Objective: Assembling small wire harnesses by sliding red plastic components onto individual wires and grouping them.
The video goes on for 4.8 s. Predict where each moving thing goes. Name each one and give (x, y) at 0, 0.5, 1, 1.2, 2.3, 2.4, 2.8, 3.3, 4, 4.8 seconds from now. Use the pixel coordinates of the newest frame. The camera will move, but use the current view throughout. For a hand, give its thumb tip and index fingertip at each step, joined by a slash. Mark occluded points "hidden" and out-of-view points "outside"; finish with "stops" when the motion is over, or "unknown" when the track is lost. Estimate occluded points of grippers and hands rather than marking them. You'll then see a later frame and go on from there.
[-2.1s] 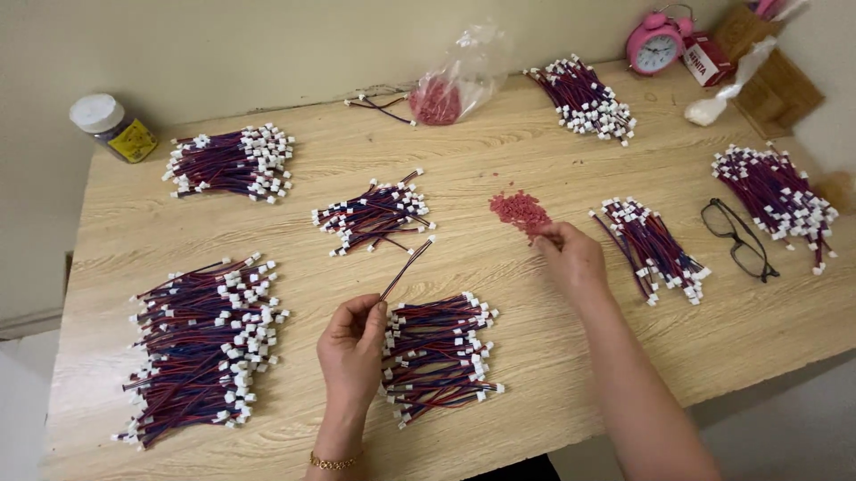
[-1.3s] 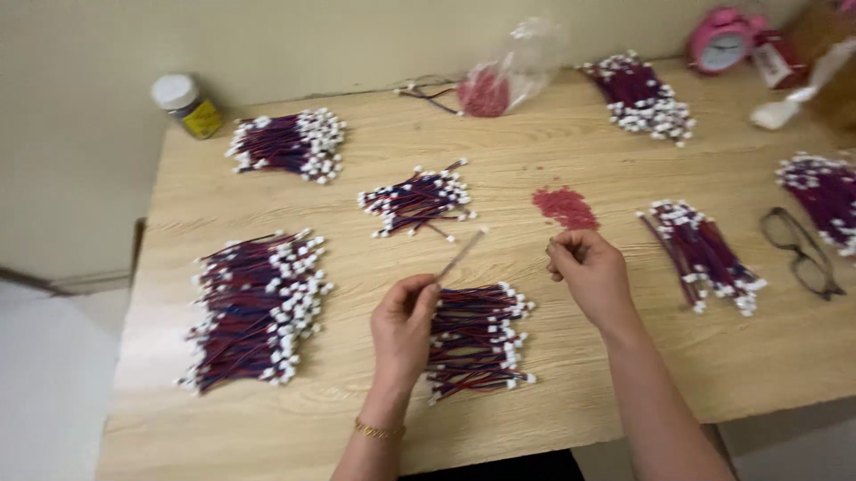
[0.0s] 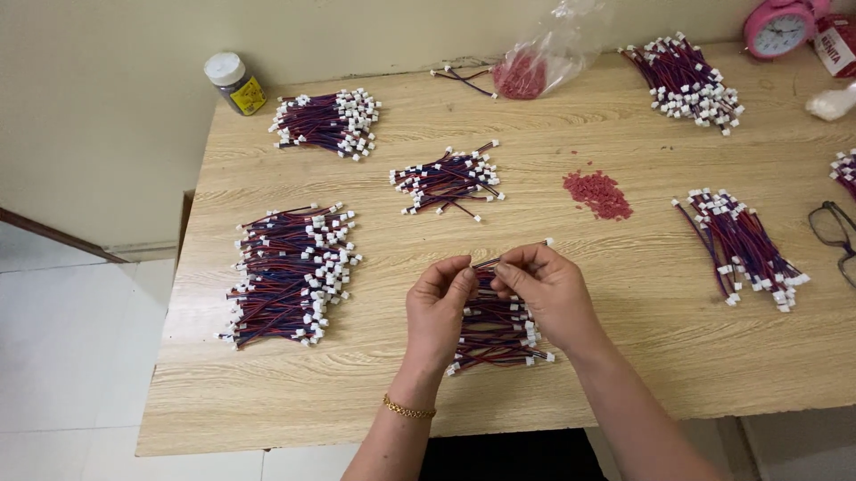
red and blue wire with white connectors: (506, 257) (497, 265) (482, 272) (492, 279) (500, 270) hidden hidden hidden hidden hidden
red and blue wire with white connectors: hidden hidden hidden hidden hidden hidden (457, 197) (466, 192) (462, 220) (509, 272)
left hand: (471, 270)/(469, 258) (469, 273)/(465, 257) (474, 279)/(464, 254) (469, 283)/(462, 256) (418, 207)/(417, 196) (426, 207)/(422, 197) (427, 206)/(422, 197) (435, 205)/(435, 196) (424, 246)/(425, 239) (460, 272)/(465, 262)
right hand: (499, 267)/(501, 260) (489, 272)/(482, 264) (481, 278)/(476, 274) (475, 280)/(471, 275) (474, 267)/(462, 261) (492, 262)/(478, 252) (626, 234)/(625, 221) (607, 245)/(608, 235) (592, 218)/(596, 217) (487, 276)/(483, 266)

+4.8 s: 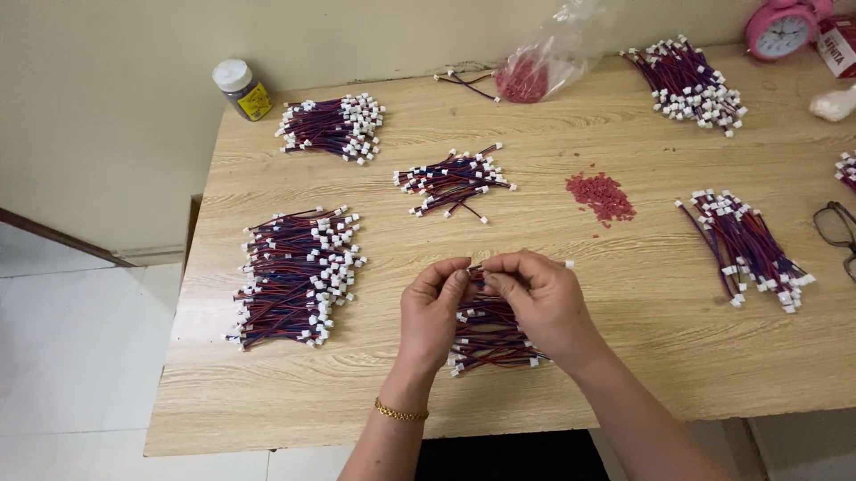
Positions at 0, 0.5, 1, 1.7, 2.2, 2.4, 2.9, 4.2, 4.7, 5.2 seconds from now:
red and blue wire with white connectors: (511, 271) (499, 281) (501, 283) (493, 274) hidden hidden hidden hidden hidden hidden
red and blue wire with white connectors: hidden hidden hidden hidden hidden hidden (454, 183) (518, 262) (525, 270) (493, 279)
left hand: (462, 272)/(467, 262) (474, 280)/(468, 253) (473, 281)/(467, 254) (469, 276)/(470, 248) (447, 183)/(447, 164) (448, 187)/(448, 175) (439, 194)/(435, 185) (473, 283)/(476, 268) (484, 285)/(485, 270) (481, 286)/(468, 260)
right hand: (489, 275)/(485, 265) (482, 281)/(480, 277) (477, 283)/(478, 277) (479, 276)/(473, 270) (592, 246)/(588, 237) (631, 259)/(634, 243) (596, 237)/(599, 234) (522, 278)/(515, 272) (509, 289)/(508, 271) (486, 283)/(485, 278)

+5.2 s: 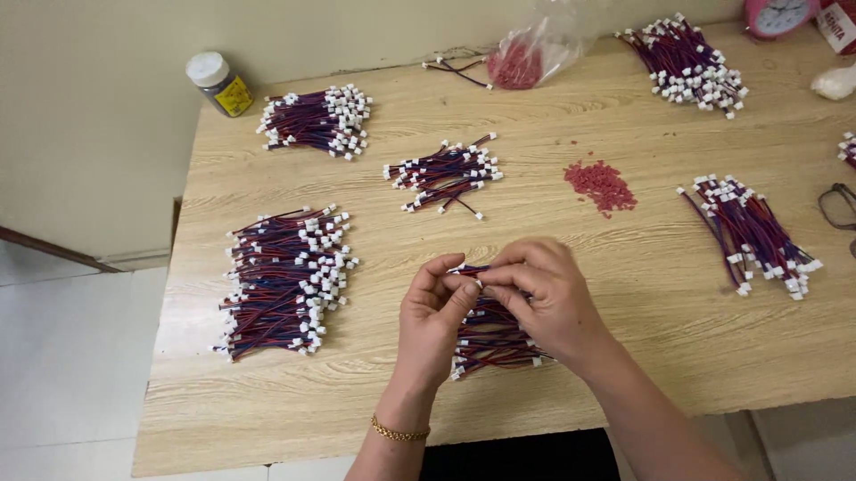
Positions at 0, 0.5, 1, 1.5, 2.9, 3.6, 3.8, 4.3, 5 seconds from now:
red and blue wire with white connectors: (490, 277) (500, 296) (503, 295) (496, 272) hidden hidden hidden hidden hidden
red and blue wire with white connectors: hidden hidden hidden hidden (473, 242) (490, 262) (488, 267) (492, 269) (500, 262)
left hand: (477, 285)/(462, 258) (472, 296)/(460, 267) (471, 298)/(458, 261) (465, 275)/(464, 247) (443, 272)/(440, 263) (462, 268)/(465, 259) (461, 271)/(464, 262) (469, 272)/(460, 257) (473, 260)/(464, 240)
right hand: (483, 282)/(481, 277) (483, 302)/(483, 291) (487, 299)/(479, 289) (481, 276)/(470, 268) (614, 214)/(617, 212) (503, 273)/(500, 265) (491, 282)/(489, 267) (491, 270)/(484, 262) (484, 260)/(484, 256)

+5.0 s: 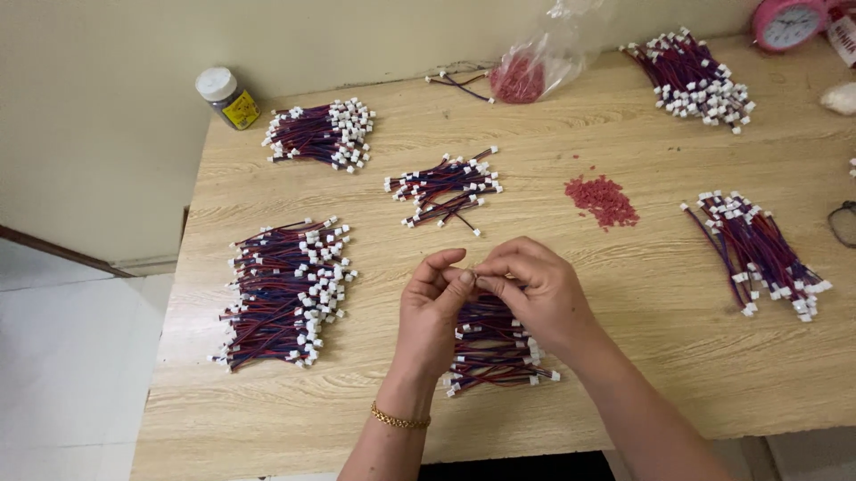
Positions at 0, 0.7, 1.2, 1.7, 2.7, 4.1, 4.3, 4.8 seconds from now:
red and blue wire with white connectors: hidden hidden (441, 210) (446, 210) (471, 231) (482, 280) (488, 287) (489, 289)
left hand: (468, 274)/(460, 254) (450, 253)/(455, 232) (423, 221)/(422, 214) (421, 231)/(424, 224) (436, 257)/(437, 246) (467, 283)/(454, 256) (469, 291)/(456, 261) (462, 292)/(450, 259)
right hand: (478, 276)/(477, 272) (471, 271)/(464, 262) (596, 240)/(593, 229) (595, 236)/(590, 224) (523, 250)/(532, 235) (468, 284)/(468, 276) (468, 294)/(464, 286) (469, 296)/(465, 287)

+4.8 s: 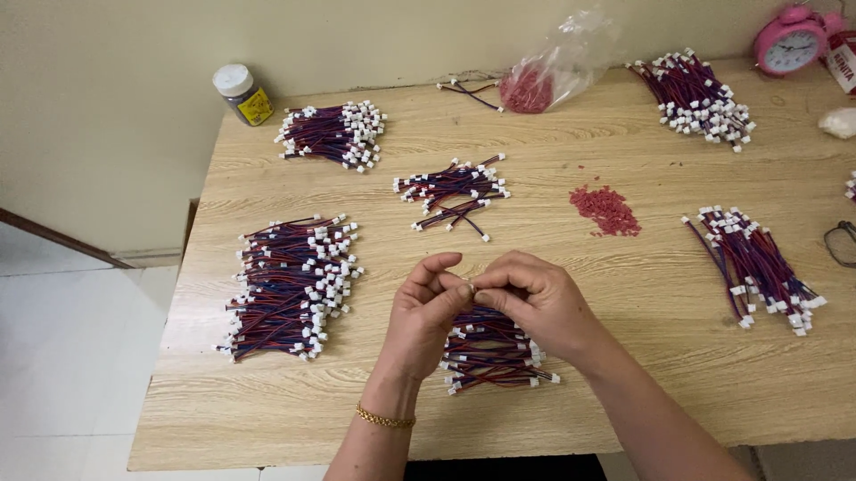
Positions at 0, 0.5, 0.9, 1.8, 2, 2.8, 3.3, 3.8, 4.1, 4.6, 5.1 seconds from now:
red and blue wire with white connectors: (449, 214) (449, 214) (449, 214) (442, 216) (447, 225) (452, 214) (505, 280) (501, 288) (501, 296) (510, 282) hidden
red and blue wire with white connectors: hidden hidden hidden (452, 221) (451, 231) (468, 241) stops
left hand: (468, 291)/(457, 259) (470, 287)/(468, 262) (420, 229)/(415, 223) (411, 220)/(413, 213) (421, 232)/(424, 221) (440, 225)/(448, 220) (474, 273)/(465, 253) (476, 284)/(469, 256) (473, 300)/(463, 260) (453, 259)/(450, 243) (458, 273)/(440, 270)
right hand: (476, 294)/(472, 285) (481, 287)/(475, 280) (540, 265)/(526, 250) (600, 235)/(604, 234) (590, 243)/(595, 239) (512, 269)/(512, 256) (489, 279)/(481, 273) (481, 287)/(477, 281) (488, 304)/(481, 295) (483, 282)/(471, 277) (602, 254)/(610, 240)

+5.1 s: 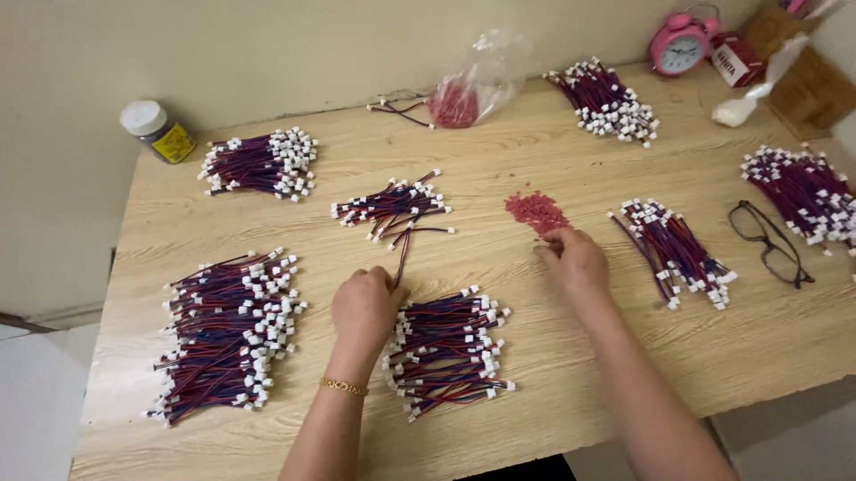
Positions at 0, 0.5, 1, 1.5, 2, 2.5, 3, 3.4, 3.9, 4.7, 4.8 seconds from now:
red and blue wire with white connectors: (403, 259) (411, 259) (413, 276) (403, 305) (410, 308) (406, 306) (406, 314) (412, 315) (423, 328) (424, 308) (431, 306)
left hand: (406, 291)/(388, 290) (389, 287)/(378, 288) (403, 283)/(390, 280) (401, 295)/(397, 284) (408, 298)/(400, 283) (402, 292)/(396, 276) (412, 303)/(405, 282) (405, 305)/(396, 280) (415, 310)/(410, 289) (403, 312)/(402, 280) (388, 291)/(386, 276)
right hand: (540, 255)/(546, 240) (537, 236)/(539, 236) (467, 281)/(465, 264) (412, 294)/(410, 290) (412, 298)/(408, 297) (412, 295)/(405, 290) (419, 309)/(411, 297) (415, 307)/(406, 301) (420, 316)/(415, 309) (415, 309)/(403, 303) (419, 299)/(404, 295)

